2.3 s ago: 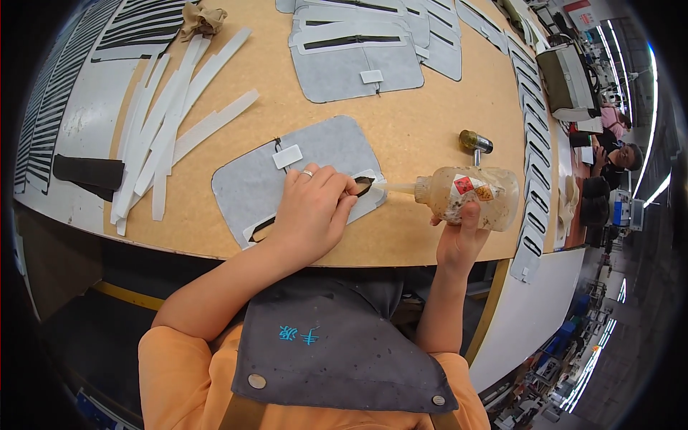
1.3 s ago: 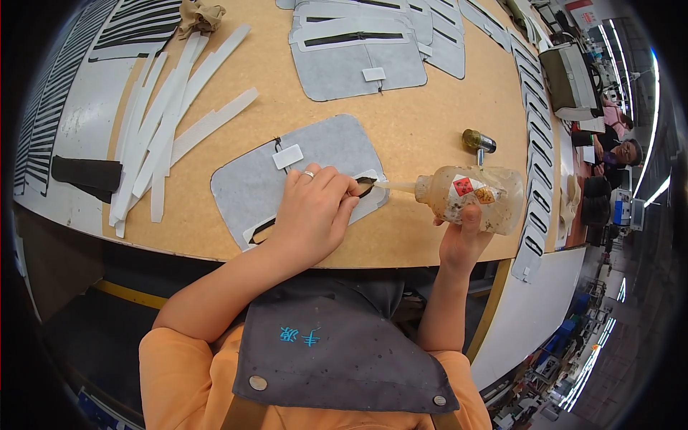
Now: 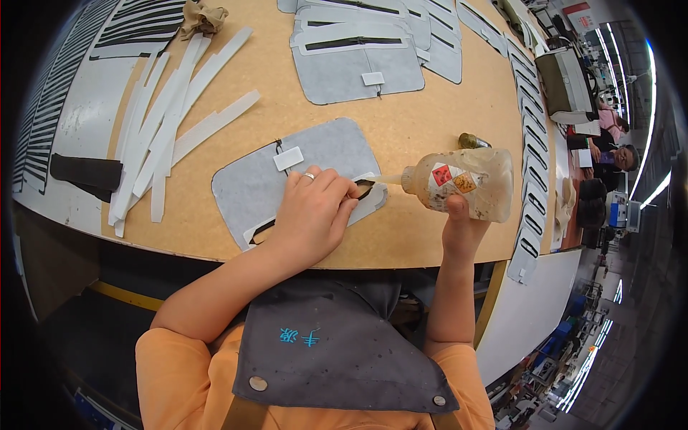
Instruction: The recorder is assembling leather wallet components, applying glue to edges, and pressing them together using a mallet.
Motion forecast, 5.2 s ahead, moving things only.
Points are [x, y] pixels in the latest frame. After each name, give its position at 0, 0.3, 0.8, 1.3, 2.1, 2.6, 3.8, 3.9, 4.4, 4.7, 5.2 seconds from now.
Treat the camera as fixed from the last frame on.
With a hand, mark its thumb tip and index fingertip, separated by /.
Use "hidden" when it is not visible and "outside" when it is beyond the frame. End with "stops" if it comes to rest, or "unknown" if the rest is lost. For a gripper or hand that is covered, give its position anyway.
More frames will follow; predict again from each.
plastic glue bottle: [460, 184] [454, 189] [483, 192] [465, 198] [504, 197] [479, 192] [485, 170] [486, 167] [508, 161] [512, 167] [449, 150]
grey slotted leather panel: [292, 183] [292, 182] [291, 182] [291, 181] [301, 195] [306, 214] stops
crumpled brown paper: [203, 19] [203, 19] [203, 19] [203, 19] [203, 19] [203, 19] [266, 11] [303, 22] [388, 60] [407, 100] [423, 174]
white backing paper strip: [174, 119] [174, 119] [174, 119] [174, 119] [174, 119] [174, 119] [211, 104] [234, 128] [234, 190] stops
left hand: [350, 201]/[350, 198] [350, 201]/[350, 197] [348, 202]/[348, 199] [348, 203]/[346, 200] [289, 160]/[286, 136] [281, 296]/[288, 298] [276, 10]/[278, 5] [295, 24]/[304, 26] [353, 46]/[369, 57] [371, 82]/[387, 77] [354, 156]/[394, 164]
right hand: [446, 202]/[470, 160] [421, 211]/[456, 160] [511, 208]/[485, 175] [468, 209]/[476, 180] [531, 205]/[503, 179] [501, 200]/[472, 177] [500, 193]/[480, 145] [505, 191]/[476, 143] [522, 178]/[498, 130] [521, 183]/[506, 132] [475, 156]/[439, 134]

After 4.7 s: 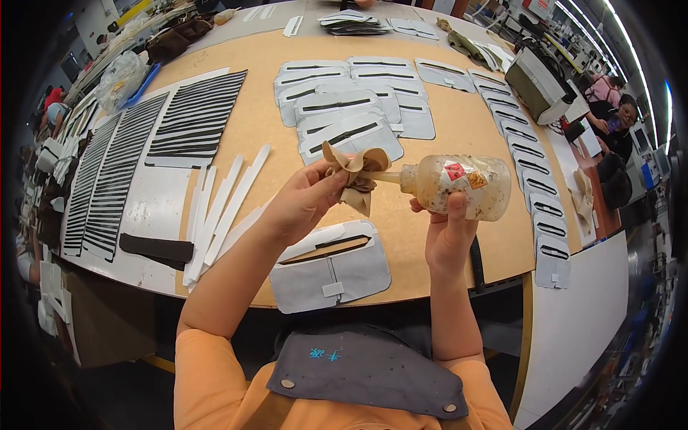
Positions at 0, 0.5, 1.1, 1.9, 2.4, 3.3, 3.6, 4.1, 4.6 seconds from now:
plastic glue bottle: [458, 187] [423, 196] [446, 195] [484, 200] [471, 203] [449, 236] [440, 248] stops
crumpled brown paper: [356, 175] [368, 214] [341, 239] [251, 144] stops
left hand: [343, 170]/[356, 161] [346, 218]/[361, 215] [334, 248]/[336, 227] [242, 142]/[240, 135] [249, 148]/[240, 135] [357, 256]/[355, 251] [357, 256]/[354, 252] unknown
right hand: [459, 196]/[452, 164] [442, 192]/[414, 186] [469, 192]/[447, 174] [502, 201]/[478, 190] [491, 205]/[461, 197] [443, 246]/[458, 218] [432, 261]/[454, 219] [421, 270]/[451, 219] [421, 273]/[449, 222]

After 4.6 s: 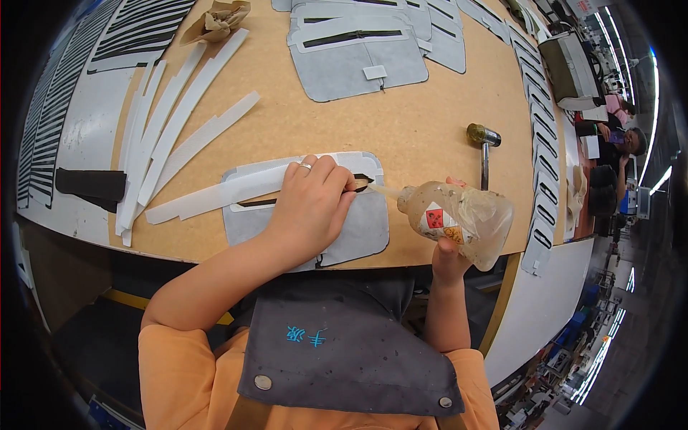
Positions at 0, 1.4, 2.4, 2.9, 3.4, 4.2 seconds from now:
plastic glue bottle: [458, 219] [459, 192] [531, 227] stops
grey slotted leather panel: [306, 210] hidden [431, 156] [493, 37] [487, 36] [488, 27]
white backing paper strip: [224, 193] [224, 193] [337, 130] [434, 25] [429, 31] [443, 22]
right hand: [436, 245]/[470, 181] [442, 215]/[470, 156] [453, 179]/[452, 153] [516, 47]/[517, 40] [509, 47]/[517, 36] [452, 30]/[446, 23]

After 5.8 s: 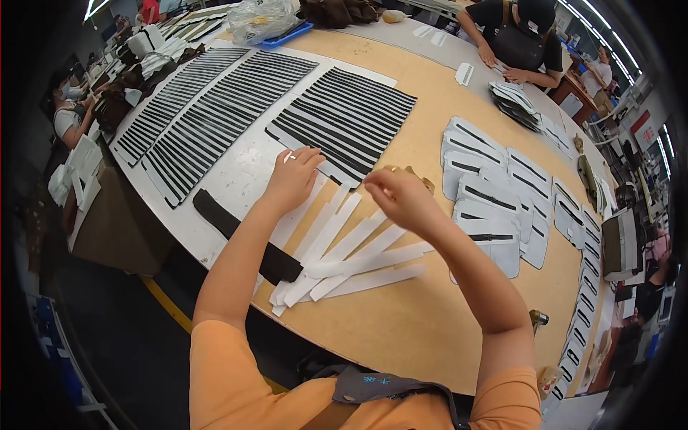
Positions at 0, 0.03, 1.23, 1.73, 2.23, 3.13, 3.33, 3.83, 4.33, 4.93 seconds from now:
left hand: [315, 174]/[320, 163] [315, 171]/[320, 160] [316, 177]/[315, 167] [322, 171]/[327, 160] [318, 171]/[323, 162] [332, 164]/[338, 148] [332, 165]/[337, 147] [333, 164]/[336, 146] stops
right hand: [367, 199]/[366, 195] [369, 184]/[368, 181] [334, 161]/[335, 157] [339, 159]/[338, 155] [339, 157]/[337, 154] [346, 140]/[346, 137] [345, 141]/[346, 141] [343, 141]/[347, 144] [343, 140]/[346, 142] [347, 129]/[352, 124]

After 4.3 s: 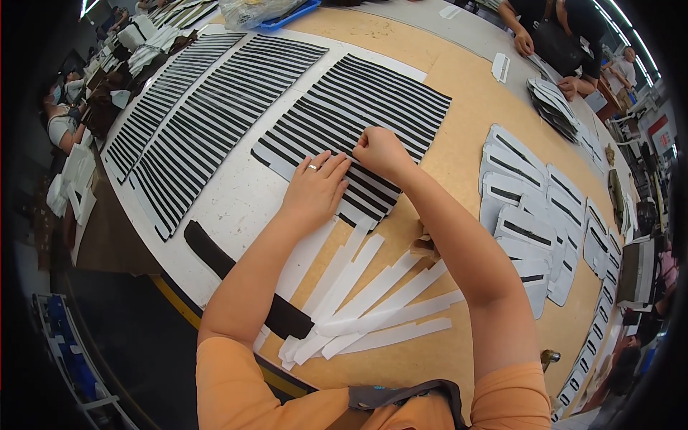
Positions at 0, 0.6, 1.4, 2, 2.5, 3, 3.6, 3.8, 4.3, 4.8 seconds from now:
left hand: [343, 182]/[345, 161] [343, 175]/[343, 156] [349, 155]/[350, 135] [350, 155]/[350, 134] [348, 153]/[342, 134] [347, 153]/[340, 132] [373, 180]/[379, 157] [376, 191]/[383, 179] [373, 194]/[381, 183] [371, 195]/[381, 183]
right hand: [357, 149]/[360, 150] [362, 135]/[367, 127] [365, 129]/[363, 125] [362, 126]/[364, 122] [357, 131]/[361, 134] [388, 116]/[395, 114] [408, 183]/[407, 179] [406, 180]/[408, 178] stops

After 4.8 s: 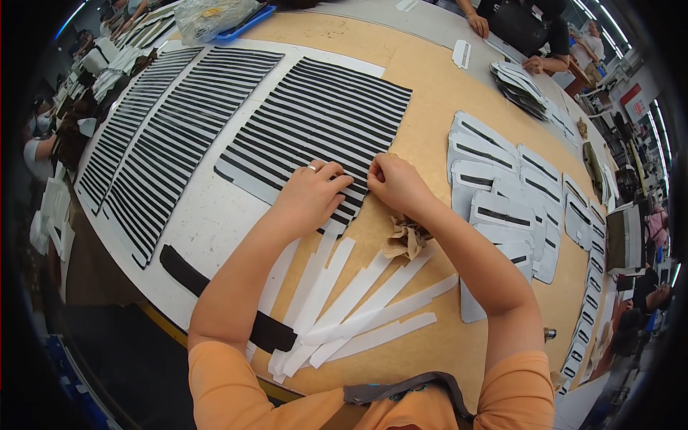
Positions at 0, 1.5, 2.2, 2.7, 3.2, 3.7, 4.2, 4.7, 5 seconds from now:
left hand: [338, 198]/[347, 185] [306, 182]/[302, 161] [314, 189]/[302, 161] stops
right hand: [371, 177]/[376, 175] [380, 174]/[382, 173] [370, 223]/[358, 211] [370, 195]/[365, 175] [392, 173]/[383, 160] [402, 157]/[392, 146] [408, 145]/[398, 133] [411, 136]/[401, 126] [410, 124]/[408, 108]

